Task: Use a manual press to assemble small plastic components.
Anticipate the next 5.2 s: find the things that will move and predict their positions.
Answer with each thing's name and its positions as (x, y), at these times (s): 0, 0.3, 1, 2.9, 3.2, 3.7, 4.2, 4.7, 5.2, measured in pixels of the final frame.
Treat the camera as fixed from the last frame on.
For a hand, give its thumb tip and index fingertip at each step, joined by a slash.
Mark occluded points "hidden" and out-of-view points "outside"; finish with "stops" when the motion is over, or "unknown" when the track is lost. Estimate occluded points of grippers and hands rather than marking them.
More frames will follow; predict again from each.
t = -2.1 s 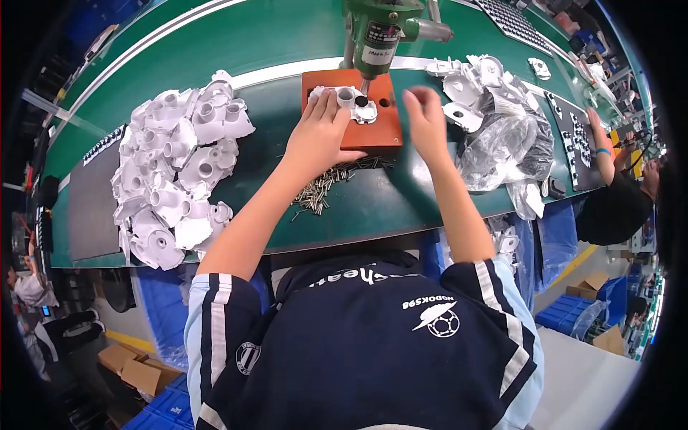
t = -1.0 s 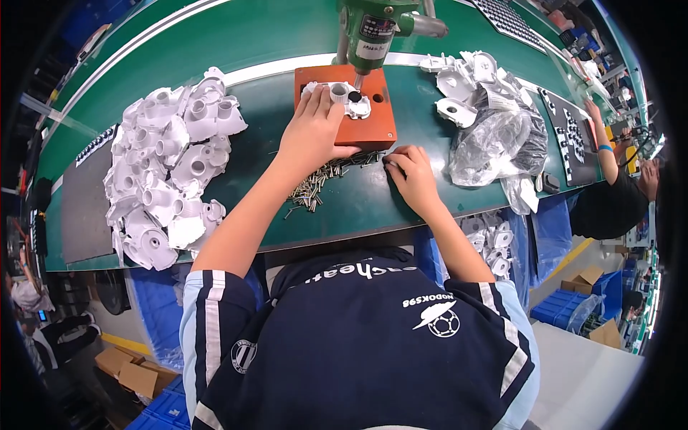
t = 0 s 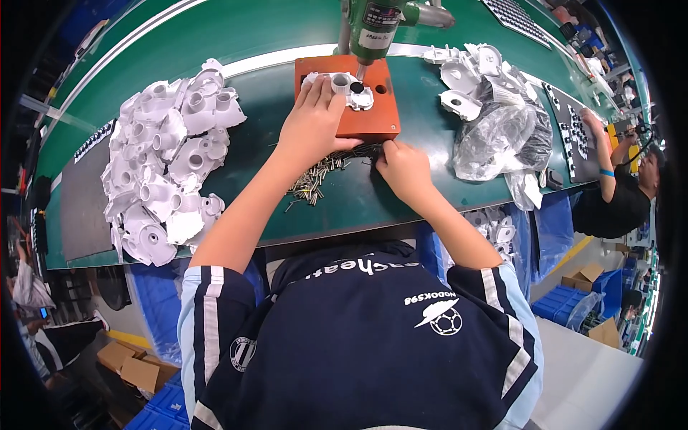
metal press lever: (435, 3) (435, 3) (435, 3) (494, 7) (491, 50) (471, 12) outside stops
white plastic assembly with black cap: (343, 90) (343, 90) (343, 90) (343, 90) (343, 90) (344, 88) (278, 66) (231, 54) (231, 54)
white plastic cover plate: (460, 104) (460, 104) (460, 104) (460, 104) (460, 104) (460, 104) (460, 104) (467, 82) (417, 134)
left hand: (353, 141)/(335, 89) (354, 140)/(337, 90) (355, 140)/(341, 86) (370, 131)/(369, 80) (358, 135)/(341, 80) (349, 90)/(346, 65) (296, 54)/(273, 43) (215, 124)/(206, 118) (235, 252)/(210, 223)
right hand: (382, 158)/(389, 156) (391, 166)/(395, 161) (363, 77)/(364, 72) unknown

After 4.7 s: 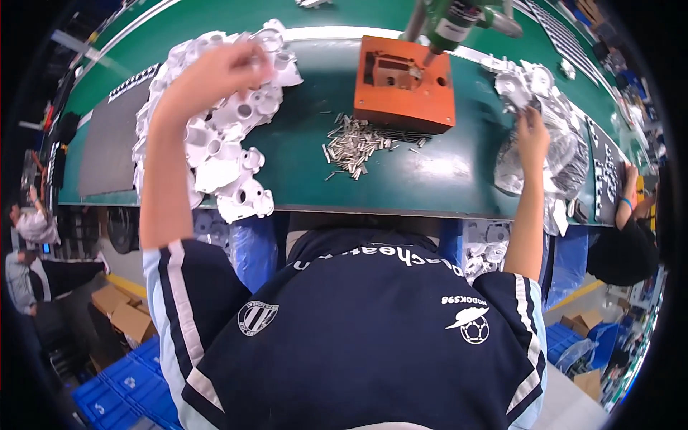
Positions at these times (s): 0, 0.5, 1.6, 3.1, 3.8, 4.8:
white plastic housing with tube: (246, 201) (251, 199) (342, 143) (402, 73) stops
white plastic cover plate: (518, 95) (466, 131) (365, 153) (418, 86) stops
left hand: (272, 79)/(262, 73) (261, 214)/(242, 180) (352, 153)/(334, 117) (409, 110)/(396, 80) (408, 107)/(395, 78) (408, 107)/(399, 73)
right hand: (519, 110)/(522, 104) (488, 127)/(482, 113) (368, 158)/(361, 138) (557, 164)/(559, 162) (419, 67)/(421, 52) (411, 154)/(415, 150)

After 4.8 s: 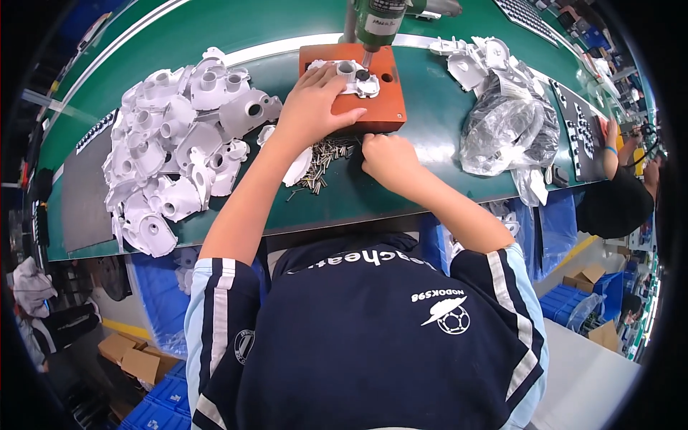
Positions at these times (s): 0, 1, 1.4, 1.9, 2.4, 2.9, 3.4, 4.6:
metal press lever: outside outside outside outside (494, 28) outside outside outside
white plastic housing with tube: (346, 77) (346, 77) (346, 77) (346, 77) (346, 77) (349, 71) (293, 43) (345, 9)
white plastic cover plate: (365, 88) (365, 88) (365, 88) (365, 88) (365, 88) (369, 85) (293, 55) (298, 18)
white plastic housing with tube: (292, 161) (292, 161) (292, 161) (292, 161) (292, 161) (292, 161) (292, 161) (343, 141)
white plastic cover plate: hidden hidden hidden hidden hidden (470, 71) (458, 64) (359, 151)
left hand: (359, 110)/(344, 76) (360, 111)/(338, 87) (361, 112)/(344, 80) (363, 109)/(349, 78) (362, 107)/(350, 83) (354, 80)/(346, 53) (304, 41)/(300, 21) (341, 153)/(339, 128)
right hand: (372, 156)/(375, 150) (364, 69)/(368, 65) (372, 91)/(368, 78) outside (580, 178)/(587, 169) outside (454, 67)/(467, 46) (359, 175)/(362, 117)

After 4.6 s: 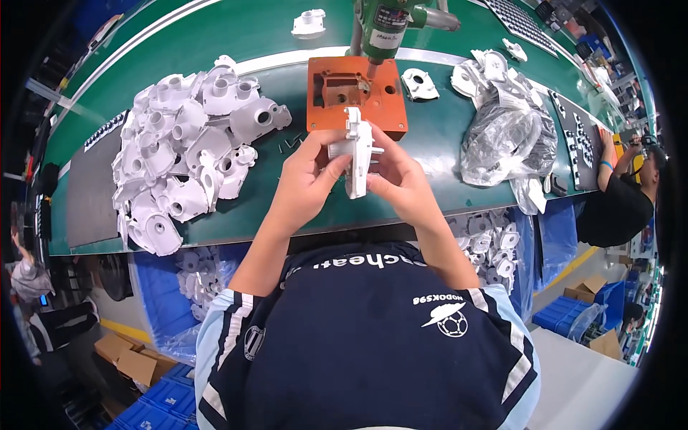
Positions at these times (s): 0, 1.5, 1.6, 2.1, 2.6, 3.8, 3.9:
white plastic housing with tube: (348, 148) (355, 85) stops
white plastic cover plate: (362, 159) (374, 93) (374, 93) (370, 98) stops
small black cap: hidden hidden hidden (399, 90) (364, 86) (370, 85) (370, 85)
left hand: (346, 159)/(345, 136) (343, 99)/(345, 92) (345, 99)/(345, 92) (355, 120)/(347, 98) (350, 113)/(345, 95) (341, 107)/(341, 97) (341, 106)/(342, 96)
right hand: (363, 180)/(366, 126) (493, 163)/(496, 164) (496, 162)/(498, 163) (410, 100)/(405, 92) (369, 89)/(370, 84) (387, 101)/(384, 92) (385, 95)/(383, 87)

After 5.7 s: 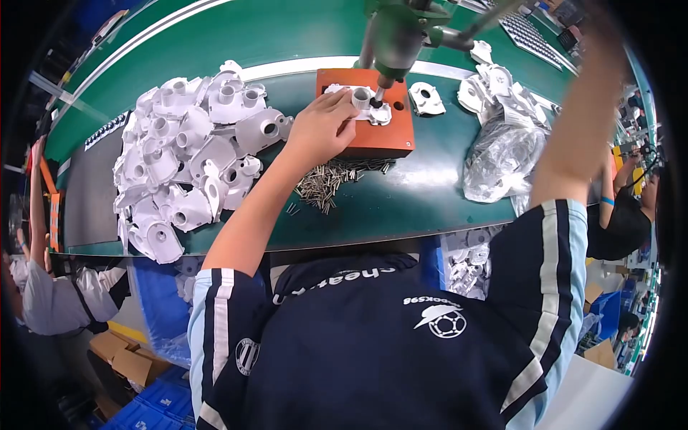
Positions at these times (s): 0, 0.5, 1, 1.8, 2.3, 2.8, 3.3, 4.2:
metal press lever: (495, 15) (494, 25) (430, 15) stops
white plastic housing with tube: (360, 103) (347, 104) (278, 52) (335, 31) stops
white plastic cover plate: (378, 115) (363, 115) (280, 70) (337, 37) stops
white plastic cover plate: (427, 99) (427, 99) (402, 91) (387, 167) (359, 186) (361, 187) (385, 173) (359, 110)
white plastic housing with tube: (263, 130) (263, 130) (263, 130) (331, 160) (352, 183) (356, 185) (389, 167) (341, 102)
left hand: (350, 121)/(350, 112) (343, 105)/(335, 78) (284, 53)/(274, 32) (319, 163)/(323, 138) (342, 182)/(342, 160) (345, 185)/(344, 162) (379, 203)/(374, 182) (330, 122)/(324, 116)
right hand: outside (612, 52)/(572, 64) (398, 85)/(406, 68) (381, 197)/(400, 134) (359, 216)/(369, 150) (359, 226)/(366, 148) (383, 187)/(396, 145) (490, 159)/(492, 158)

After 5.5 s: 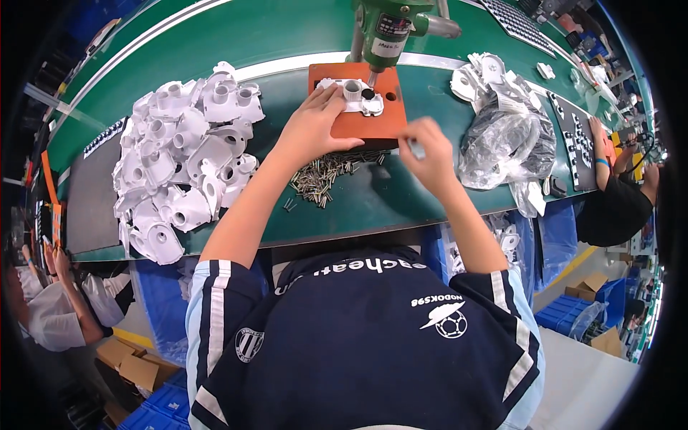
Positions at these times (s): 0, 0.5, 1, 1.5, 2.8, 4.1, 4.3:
metal press lever: (443, 10) (443, 10) (443, 10) (443, 10) (457, 72) (445, 5) (445, 5)
white plastic cover plate: (464, 84) (464, 84) (464, 84) (464, 84) (464, 84) (445, 118) (443, 132)
left hand: (357, 141)/(340, 94) (357, 140)/(342, 101) (357, 141)/(339, 95) (357, 139)/(342, 84) (349, 141)/(330, 95) (263, 134)/(247, 118) (254, 184)/(237, 161)
right hand: (400, 140)/(399, 127) (386, 163)/(390, 160) (397, 88)/(398, 84) (372, 88)/(375, 86) (496, 134)/(513, 126) (438, 121)/(446, 98) (441, 146)/(442, 111)

